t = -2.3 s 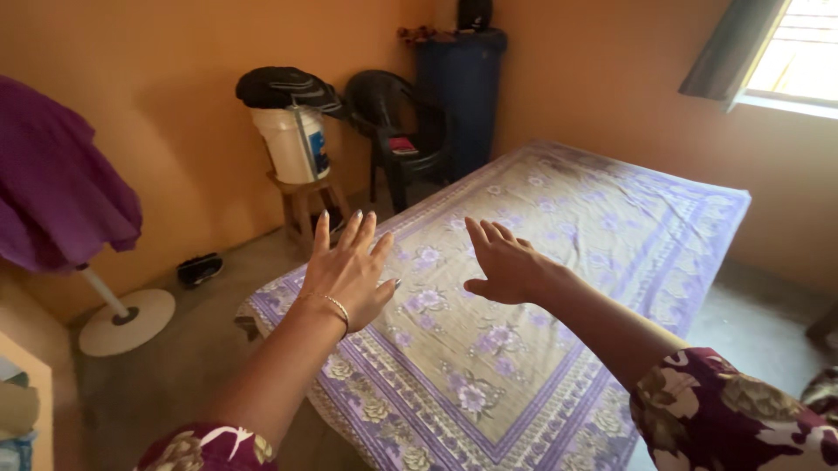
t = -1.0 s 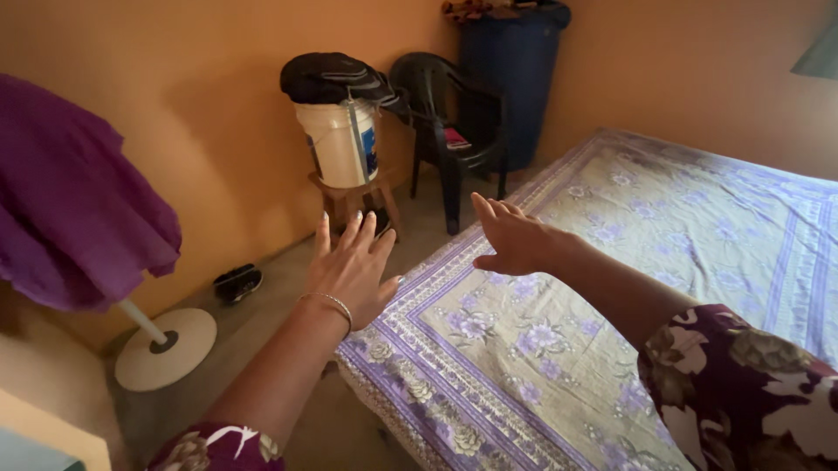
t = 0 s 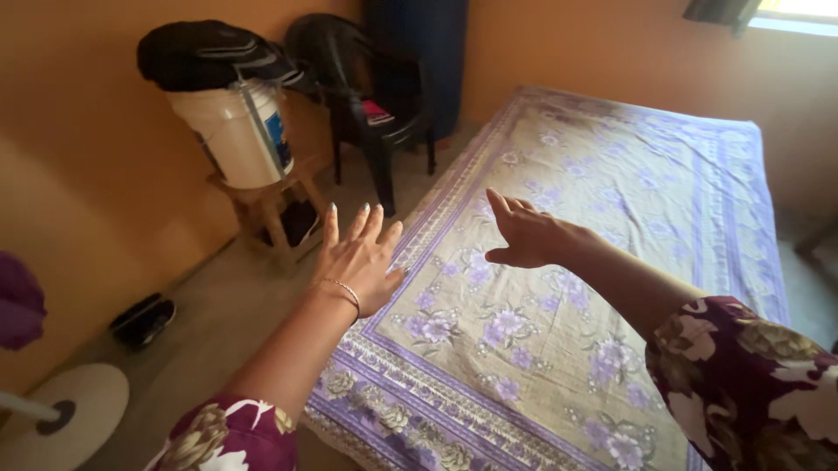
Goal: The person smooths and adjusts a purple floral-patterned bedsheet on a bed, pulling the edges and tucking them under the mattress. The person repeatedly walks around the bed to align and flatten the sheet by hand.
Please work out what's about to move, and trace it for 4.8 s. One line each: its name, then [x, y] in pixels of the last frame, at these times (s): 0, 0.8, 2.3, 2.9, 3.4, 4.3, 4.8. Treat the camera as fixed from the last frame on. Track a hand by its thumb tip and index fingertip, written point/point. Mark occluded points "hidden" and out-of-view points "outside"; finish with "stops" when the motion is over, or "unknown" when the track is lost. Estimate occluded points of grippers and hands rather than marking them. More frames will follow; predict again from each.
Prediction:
left hand: [401, 271]/[395, 222] [368, 284]/[365, 236] outside outside outside [611, 401]/[568, 349] [763, 277]/[734, 231]
right hand: [487, 260]/[493, 189] [456, 279]/[464, 209] outside/[450, 432] outside outside [690, 361]/[669, 293] outside

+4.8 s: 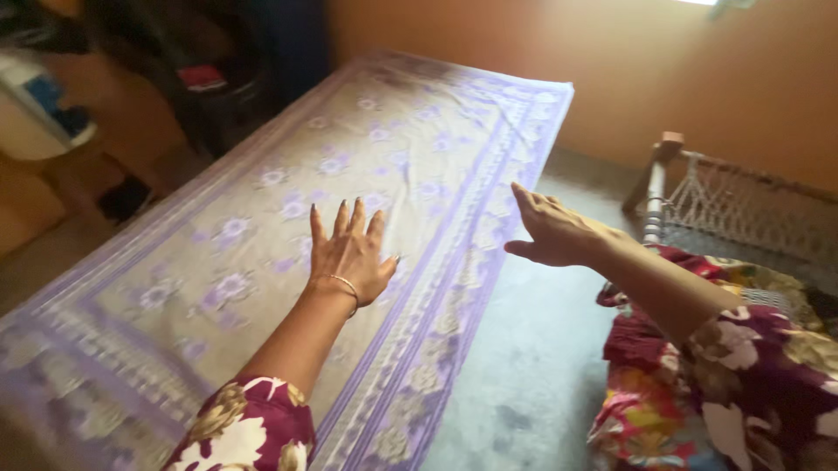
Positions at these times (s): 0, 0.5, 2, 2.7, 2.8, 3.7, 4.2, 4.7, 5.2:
purple floral bedsheet: [327, 190] [327, 190] [327, 190] [528, 108] [530, 111] [524, 116] [523, 118] [512, 123] [505, 115]
left hand: [394, 262]/[377, 214] [476, 162]/[464, 125] [558, 77]/[553, 69] [555, 102]/[552, 105] [555, 103]/[550, 105] [531, 101]/[527, 103] [526, 96]/[519, 98] [489, 93]/[491, 93] [481, 81]/[481, 80]
right hand: [510, 251]/[521, 188] [599, 174]/[620, 119] [618, 88]/[626, 85] [582, 99]/[586, 103] [582, 98]/[586, 102] [581, 102]/[584, 110] [571, 96]/[577, 106] [567, 105]/[569, 109] [534, 89]/[542, 93]

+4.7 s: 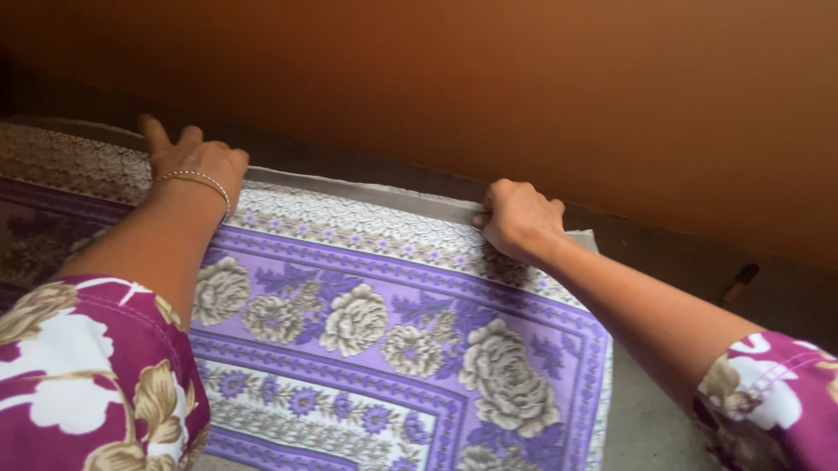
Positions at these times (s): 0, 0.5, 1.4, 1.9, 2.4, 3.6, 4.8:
purple floral bedsheet: [308, 340] [281, 315] [238, 290] [225, 279] [221, 279] [206, 277] [271, 235]
left hand: [217, 192]/[234, 175] [171, 153]/[176, 139] [174, 155]/[133, 125] [179, 148]/[139, 126] [187, 144]/[144, 118] [439, 220]/[443, 194] [446, 221]/[455, 184]
right hand: [479, 218]/[486, 221] [357, 196]/[392, 188] [306, 158]/[338, 173] [254, 119]/[291, 133] [276, 108]/[317, 131] [492, 227]/[486, 198] [493, 248]/[498, 188]

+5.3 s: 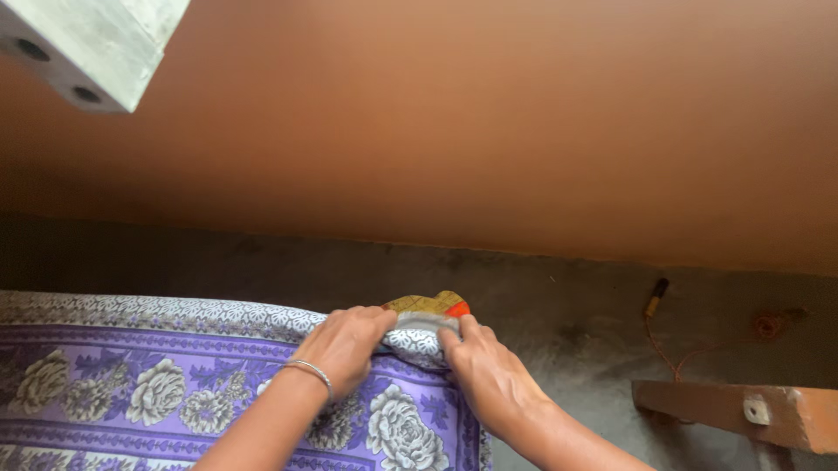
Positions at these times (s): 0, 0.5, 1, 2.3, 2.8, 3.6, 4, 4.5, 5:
purple floral bedsheet: [223, 392] [276, 420] [194, 411] [206, 435] [209, 433] [149, 443] [149, 443] [146, 425] [113, 428]
left hand: [361, 340]/[384, 331] [368, 351]/[370, 351] [377, 327]/[345, 316] [278, 368]/[251, 337] [280, 346]/[259, 326] [118, 337]/[129, 307] [130, 319]/[162, 277] [140, 310]/[147, 309] [185, 322]/[167, 301]
right hand: [462, 367]/[449, 340] [440, 370]/[438, 377] [460, 360]/[488, 339] [329, 349]/[359, 339] [335, 363]/[382, 344] [343, 324]/[362, 290] [209, 301]/[208, 287] [202, 302]/[224, 297] [215, 333]/[269, 312]

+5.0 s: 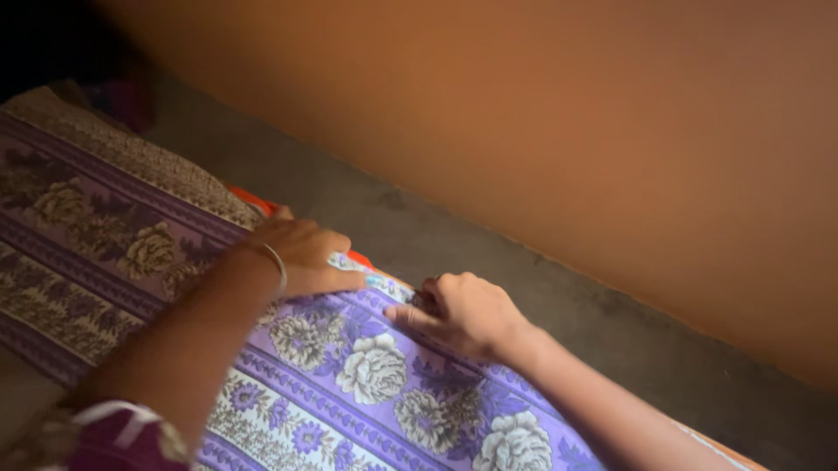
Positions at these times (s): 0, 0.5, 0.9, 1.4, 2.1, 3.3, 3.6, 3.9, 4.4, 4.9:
purple floral bedsheet: [268, 360] [252, 348] [251, 347] [217, 343] [228, 396] [161, 445] stops
left hand: [360, 287]/[340, 252] [320, 324]/[311, 267] [336, 313]/[314, 273] [329, 272]/[364, 239] [444, 377]/[445, 315] outside outside unknown
right hand: [396, 317]/[439, 313] [392, 353]/[406, 328] [390, 333]/[405, 324] [433, 335]/[478, 337] [592, 444]/[611, 445] outside outside unknown

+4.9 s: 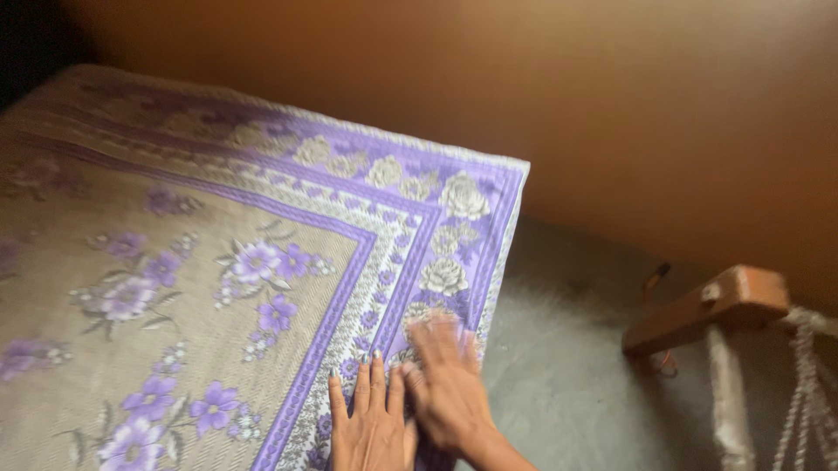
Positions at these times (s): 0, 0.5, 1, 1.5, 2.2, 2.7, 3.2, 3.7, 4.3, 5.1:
left hand: [414, 421]/[393, 364] [461, 348]/[428, 285] [493, 267]/[457, 214] [505, 268]/[471, 210] [435, 451]/[376, 393] outside outside outside outside outside
right hand: [413, 366]/[424, 321] [453, 290]/[453, 255] [463, 189]/[471, 157] [476, 173]/[495, 142] [377, 392]/[366, 345] outside outside outside outside outside

